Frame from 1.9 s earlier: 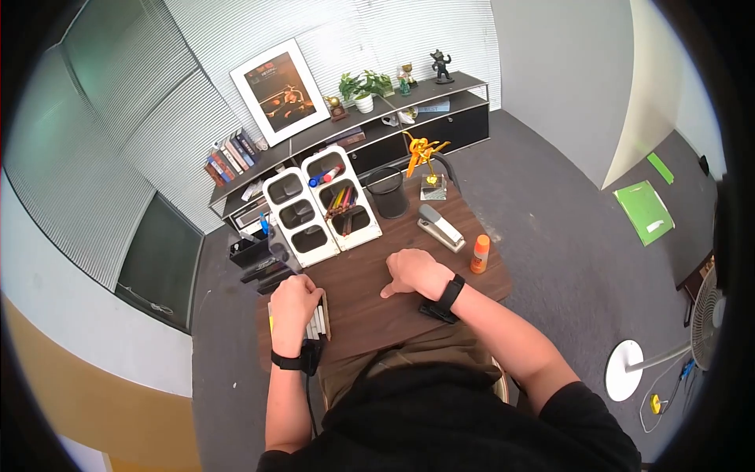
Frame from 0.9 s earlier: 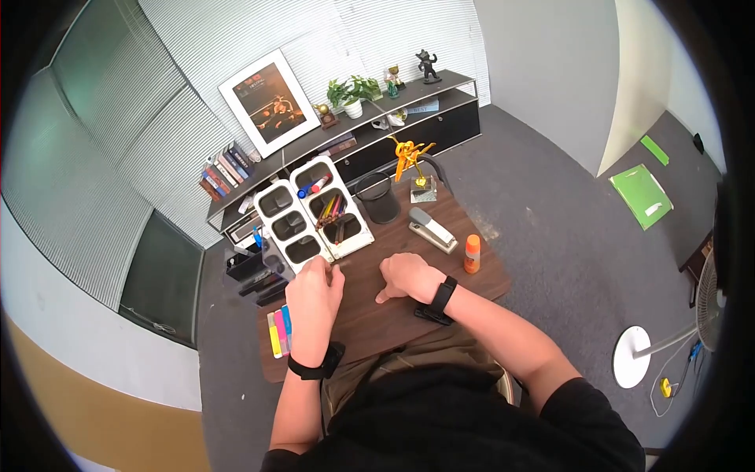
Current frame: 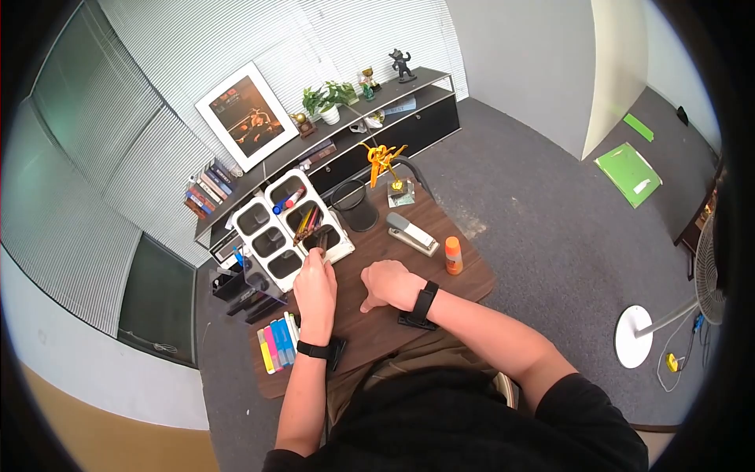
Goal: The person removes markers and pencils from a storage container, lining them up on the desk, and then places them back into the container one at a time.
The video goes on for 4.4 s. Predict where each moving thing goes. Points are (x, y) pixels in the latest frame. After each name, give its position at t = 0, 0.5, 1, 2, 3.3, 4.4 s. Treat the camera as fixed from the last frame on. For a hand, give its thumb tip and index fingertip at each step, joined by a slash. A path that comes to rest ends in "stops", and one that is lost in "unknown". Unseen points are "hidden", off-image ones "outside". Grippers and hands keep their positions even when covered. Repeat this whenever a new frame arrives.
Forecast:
white pen with dark tip: (287, 327) hidden hidden (280, 275) (283, 263) (283, 263)
left hand: (325, 263)/(319, 255) (299, 308)/(291, 309) (307, 314)/(300, 315) (285, 280)/(275, 277) (293, 297)/(284, 285) (298, 314)/(292, 314)

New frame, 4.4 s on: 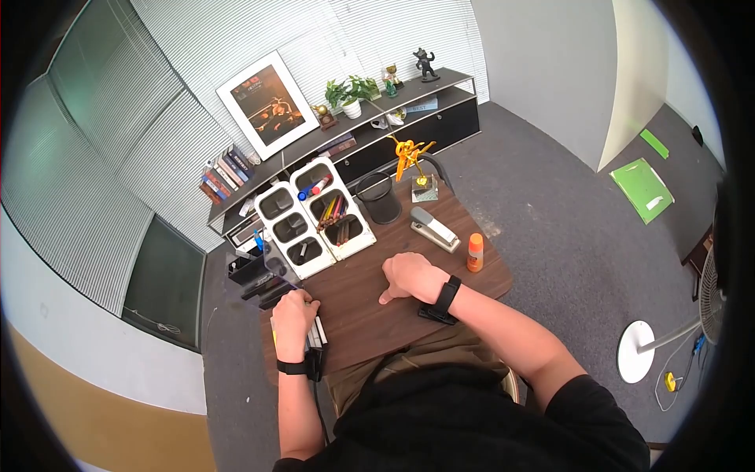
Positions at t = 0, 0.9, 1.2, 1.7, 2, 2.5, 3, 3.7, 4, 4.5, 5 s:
white pen with green tip: (316, 332) (316, 332) (316, 332) (316, 332) (316, 332) (316, 332) (316, 332) (316, 332) (309, 325) (307, 275) (305, 260)
left hand: (315, 302)/(308, 301) (307, 267)/(305, 264) (307, 270)/(305, 264) (304, 274)/(307, 266) (305, 274)/(306, 264) (301, 275)/(304, 269) (304, 277)/(305, 266) (305, 311)/(302, 304) (315, 308)/(307, 301) (306, 277)/(297, 269) (304, 272)/(298, 268)

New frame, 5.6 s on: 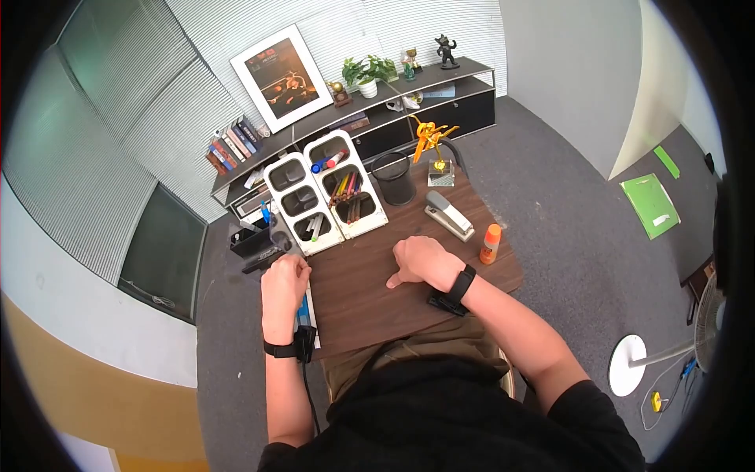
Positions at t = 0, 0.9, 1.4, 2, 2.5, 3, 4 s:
white pen with blue tip: (311, 309) (316, 266) (313, 236) (320, 235) stops
blue highlighter: (304, 312) (304, 312) (304, 312) (304, 312) (304, 312) (304, 312) (308, 289)
left hand: (306, 266)/(301, 267) (302, 261)/(297, 251) (309, 248)/(300, 248) (330, 251)/(312, 246) (299, 281)/(289, 283) (314, 300)/(309, 297) (311, 303)/(301, 309)

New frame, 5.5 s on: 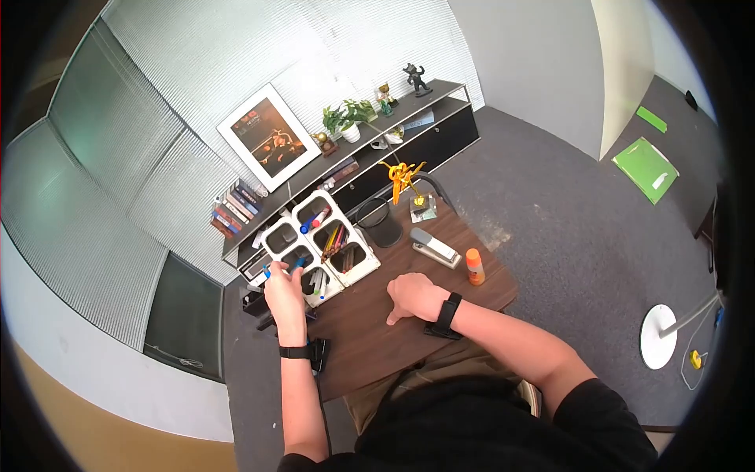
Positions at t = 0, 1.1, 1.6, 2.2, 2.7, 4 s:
blue highlighter: (307, 357) (307, 357) (307, 357) (307, 357) (297, 348) (269, 305)
left hand: (298, 271)/(285, 270) (308, 287)/(298, 271) (285, 308)/(283, 310) (278, 340)/(274, 342) (265, 321)/(264, 325) (259, 341)/(261, 344)
right hand: (392, 325)/(400, 300) (392, 324)/(403, 301) (392, 325)/(405, 299) (360, 355)/(358, 337) (314, 378)/(302, 362) (285, 310)/(271, 304)

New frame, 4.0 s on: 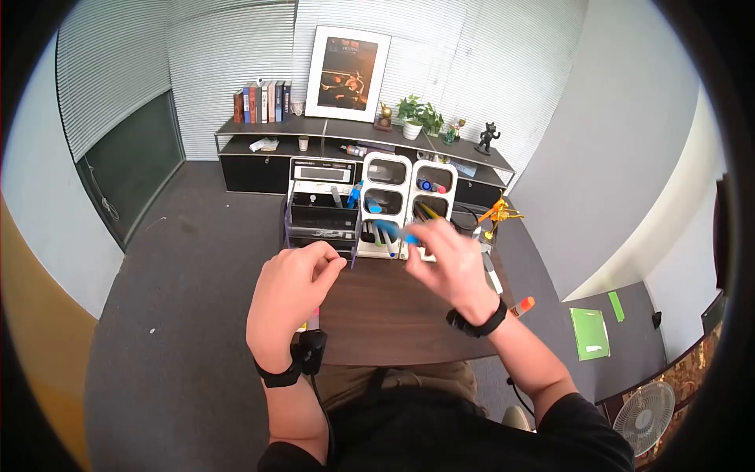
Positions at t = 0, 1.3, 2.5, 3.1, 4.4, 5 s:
blue highlighter: (399, 232) (376, 204) stops
pink highlighter: (315, 317) (315, 317) (332, 297) (337, 291) (397, 209) (388, 209)
right hand: (410, 250)/(410, 234) (369, 238)/(365, 228) (343, 321)/(341, 313) (351, 319)/(341, 300) (403, 216)/(407, 211) (393, 212)/(396, 212)

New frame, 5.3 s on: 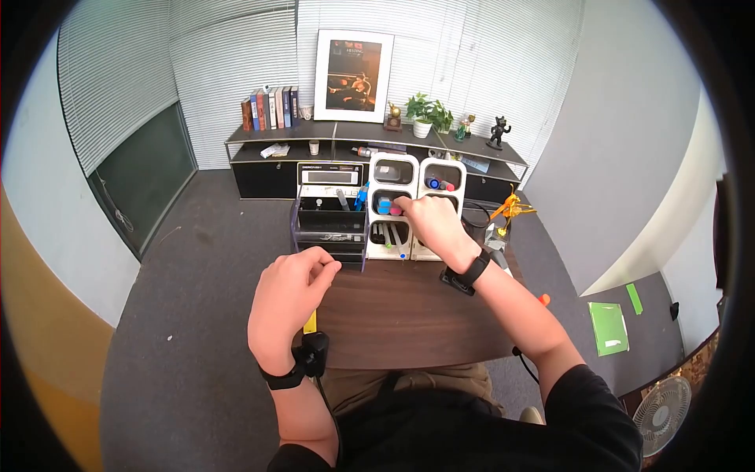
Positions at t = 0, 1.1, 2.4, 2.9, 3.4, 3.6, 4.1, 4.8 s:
yellow highlighter: (310, 321) (331, 326) (406, 201) (395, 202) stops
left hand: (336, 265)/(329, 271) (358, 265)/(349, 268) (397, 260)/(379, 271) (399, 260)/(377, 273) (398, 259)/(379, 271) (397, 269)/(381, 277) (403, 276)/(390, 281) (407, 278)/(392, 284)
right hand: (413, 214)/(404, 206) (331, 335)/(321, 316) (418, 216)/(407, 199) (401, 214)/(396, 206) (397, 216)/(394, 204) (397, 211)/(394, 200) stops

